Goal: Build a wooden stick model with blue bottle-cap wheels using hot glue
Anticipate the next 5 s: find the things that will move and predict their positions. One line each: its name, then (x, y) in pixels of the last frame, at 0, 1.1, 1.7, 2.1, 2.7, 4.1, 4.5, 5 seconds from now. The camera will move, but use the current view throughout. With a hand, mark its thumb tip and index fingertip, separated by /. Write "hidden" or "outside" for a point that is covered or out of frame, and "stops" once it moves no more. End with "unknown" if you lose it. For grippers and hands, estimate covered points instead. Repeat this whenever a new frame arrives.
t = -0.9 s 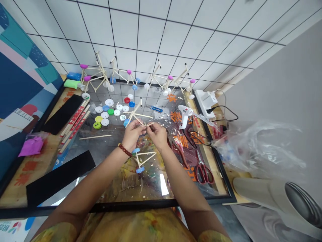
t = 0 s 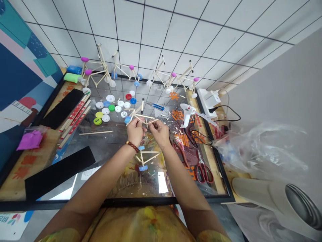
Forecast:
left hand: (142, 121)/(144, 120) (144, 123)/(146, 120) (145, 124)/(146, 121) (144, 124)/(147, 122) (145, 124)/(146, 121) (143, 131)/(137, 111) (145, 127)/(137, 102) (143, 131)/(138, 106)
right hand: (150, 124)/(148, 125) (151, 125)/(150, 127) (151, 126)/(150, 128) (151, 126)/(149, 127) (151, 126)/(150, 128) (151, 121)/(149, 121) stops

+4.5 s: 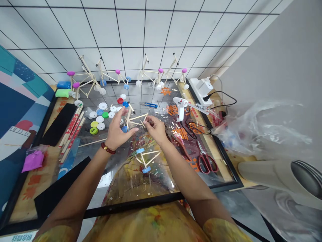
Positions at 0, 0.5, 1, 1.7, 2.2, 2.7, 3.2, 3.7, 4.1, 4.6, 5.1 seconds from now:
left hand: (139, 129)/(126, 106) (138, 133)/(128, 110) (137, 134)/(127, 112) (136, 133)/(132, 118) (124, 122)/(125, 110) (142, 122)/(141, 121) (140, 121)/(140, 120) (131, 136)/(124, 112) (133, 138)/(128, 118) (134, 120)/(139, 119) unknown
right hand: (145, 122)/(143, 119) (147, 123)/(143, 121) (147, 123)/(144, 118) (145, 124)/(144, 122) (145, 123)/(144, 123) (146, 123)/(144, 124) (146, 124)/(146, 126) (147, 125)/(143, 122) (145, 125)/(145, 125) stops

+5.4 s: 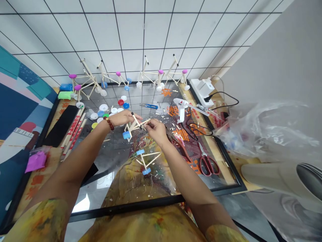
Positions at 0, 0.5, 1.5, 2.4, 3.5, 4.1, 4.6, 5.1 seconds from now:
left hand: (137, 122)/(140, 124) (128, 122)/(130, 110) (136, 141)/(130, 120) (134, 141)/(125, 119) (122, 134)/(107, 116) (133, 142)/(120, 117) (130, 136)/(123, 118) (132, 138)/(121, 118)
right hand: (146, 126)/(145, 127) (146, 126)/(145, 127) (146, 126)/(144, 127) (146, 128)/(145, 121) (158, 130)/(156, 128) (148, 126)/(146, 122) (145, 125)/(148, 131) (146, 126)/(148, 131)

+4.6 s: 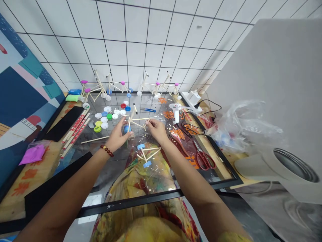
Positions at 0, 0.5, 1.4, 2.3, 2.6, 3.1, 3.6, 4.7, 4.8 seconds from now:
left hand: (132, 132)/(126, 116) (133, 133)/(125, 115) (143, 123)/(141, 121) (142, 122)/(141, 121) (143, 122)/(141, 121) (142, 121)/(141, 120) (141, 120)/(141, 119) (138, 131)/(138, 112) (137, 130)/(140, 116)
right hand: (146, 122)/(148, 128) (147, 123)/(149, 128) (148, 125)/(146, 127) (147, 124)/(148, 128) (147, 124)/(148, 129) (147, 124)/(147, 128) (147, 124)/(147, 128) (153, 127)/(147, 122) (153, 128)/(146, 125)

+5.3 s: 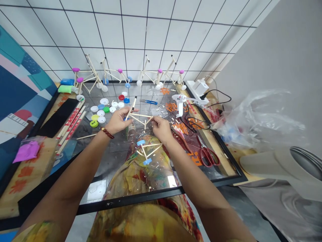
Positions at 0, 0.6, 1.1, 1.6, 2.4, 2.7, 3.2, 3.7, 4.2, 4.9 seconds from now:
wooden stick frame with blue bottle-cap wheels: (136, 116) (138, 114) (138, 114) (134, 107) (139, 110) stops
short wooden stick: (149, 120) (149, 118) (149, 118) (148, 105) (148, 107) (148, 108) (147, 108) (148, 108) (148, 108) hidden
white hot glue gun: (180, 101) (180, 101) (180, 101) (179, 101) (188, 92) (181, 96) (168, 106) (169, 106) (165, 116) (158, 116)
left hand: (135, 121)/(139, 111) (139, 123)/(135, 100) (138, 119)/(137, 108) (136, 112)/(132, 105) (141, 121)/(131, 102) (141, 120)/(131, 102) (141, 120)/(133, 102) stops
right hand: (154, 123)/(147, 122) (156, 121)/(151, 113) (156, 121)/(151, 112) (181, 112)/(185, 110) (181, 96)/(181, 100) (175, 103)/(172, 102) (165, 112)/(164, 108) (166, 112)/(164, 110) (163, 123)/(162, 122) (157, 121)/(158, 122)

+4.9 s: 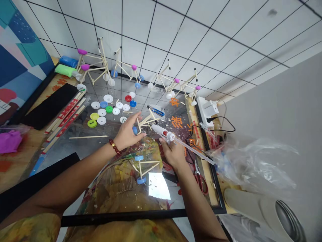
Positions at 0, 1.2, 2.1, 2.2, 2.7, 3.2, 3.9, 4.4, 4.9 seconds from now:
wooden stick frame with blue bottle-cap wheels: (145, 122) (146, 121) (146, 122) (146, 122) (146, 122) (137, 114) stops
white hot glue gun: (164, 134) (163, 136) (162, 136) (163, 136) (164, 136) (179, 138) (173, 127) (173, 124) (173, 124)
left hand: (144, 133)/(142, 113) (144, 133)/(142, 113) (143, 133)/(142, 112) (144, 133)/(143, 113) (144, 134)/(143, 113) (137, 117)/(135, 109) (135, 115)/(138, 114) stops
right hand: (161, 138)/(162, 138) (161, 139)/(164, 141) (160, 139)/(163, 141) (161, 140)/(164, 142) (161, 141)/(163, 142) (172, 144)/(172, 139) (167, 134)/(165, 132) (166, 131)/(166, 130) (165, 130)/(166, 129)

